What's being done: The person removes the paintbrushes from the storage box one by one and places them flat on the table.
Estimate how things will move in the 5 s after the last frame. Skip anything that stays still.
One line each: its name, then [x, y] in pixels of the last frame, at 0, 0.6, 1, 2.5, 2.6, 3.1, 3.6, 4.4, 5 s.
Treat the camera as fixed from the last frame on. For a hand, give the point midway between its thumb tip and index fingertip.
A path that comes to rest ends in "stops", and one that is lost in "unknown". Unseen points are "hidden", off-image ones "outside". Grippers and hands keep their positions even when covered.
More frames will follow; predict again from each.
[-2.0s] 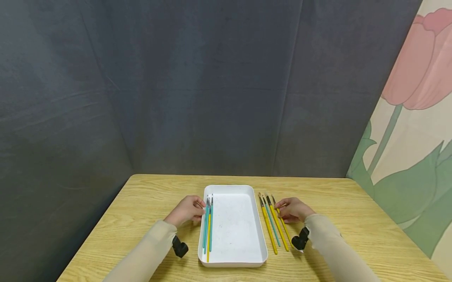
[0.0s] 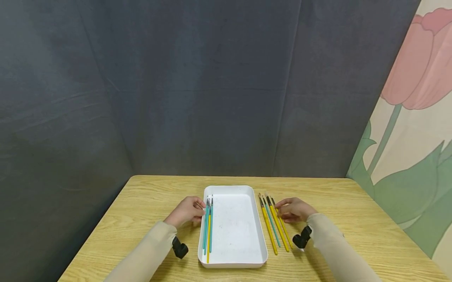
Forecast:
teal paintbrush: [211, 225] [211, 225] [211, 225] [211, 225] [211, 225] [211, 224] [213, 225] [215, 225] [220, 220]
right hand: [282, 210] [272, 195] [252, 195] [216, 212] [217, 212] [216, 213] [218, 215] [218, 214] [222, 210]

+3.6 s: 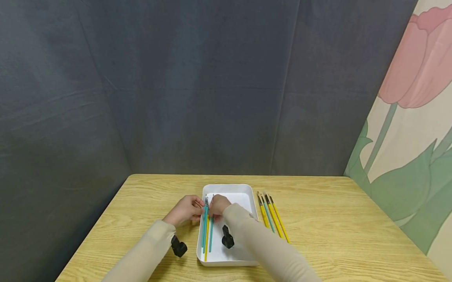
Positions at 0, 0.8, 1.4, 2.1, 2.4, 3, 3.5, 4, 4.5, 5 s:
teal paintbrush: [212, 224] [214, 223] [218, 219] [254, 208] [270, 206] [284, 215] [286, 219] stops
right hand: [216, 214] [217, 213] [220, 208] [255, 195] [269, 194] [283, 202] [286, 209] stops

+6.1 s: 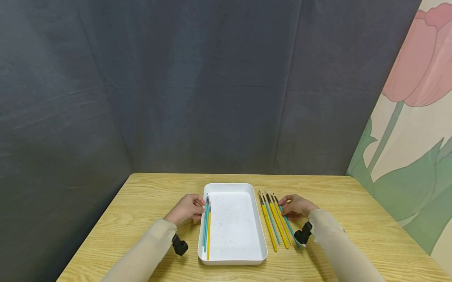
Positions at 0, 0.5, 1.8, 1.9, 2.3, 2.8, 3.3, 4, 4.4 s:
yellow paintbrush: [209, 230] [209, 230] [209, 230] [209, 230] [209, 230] [210, 230] [212, 230] [214, 230] [217, 224]
right hand: [285, 210] [282, 201] [220, 210] [218, 213] [214, 220] [214, 223] [215, 223] [215, 220] [219, 214]

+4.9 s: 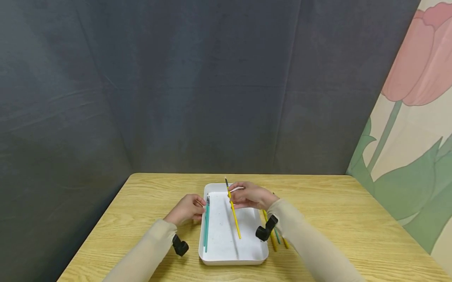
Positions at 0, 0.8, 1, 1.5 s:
yellow paintbrush: [232, 208] [280, 206] [288, 210] [294, 215]
right hand: [235, 195] [281, 194] [288, 196] [293, 202]

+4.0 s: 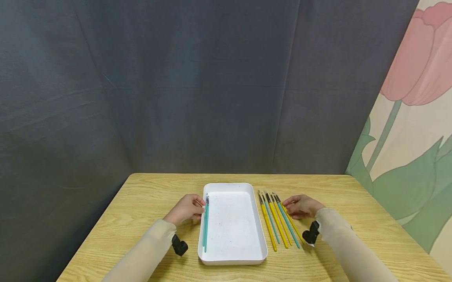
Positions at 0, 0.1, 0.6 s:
right hand: [290, 209] [290, 209] [288, 196]

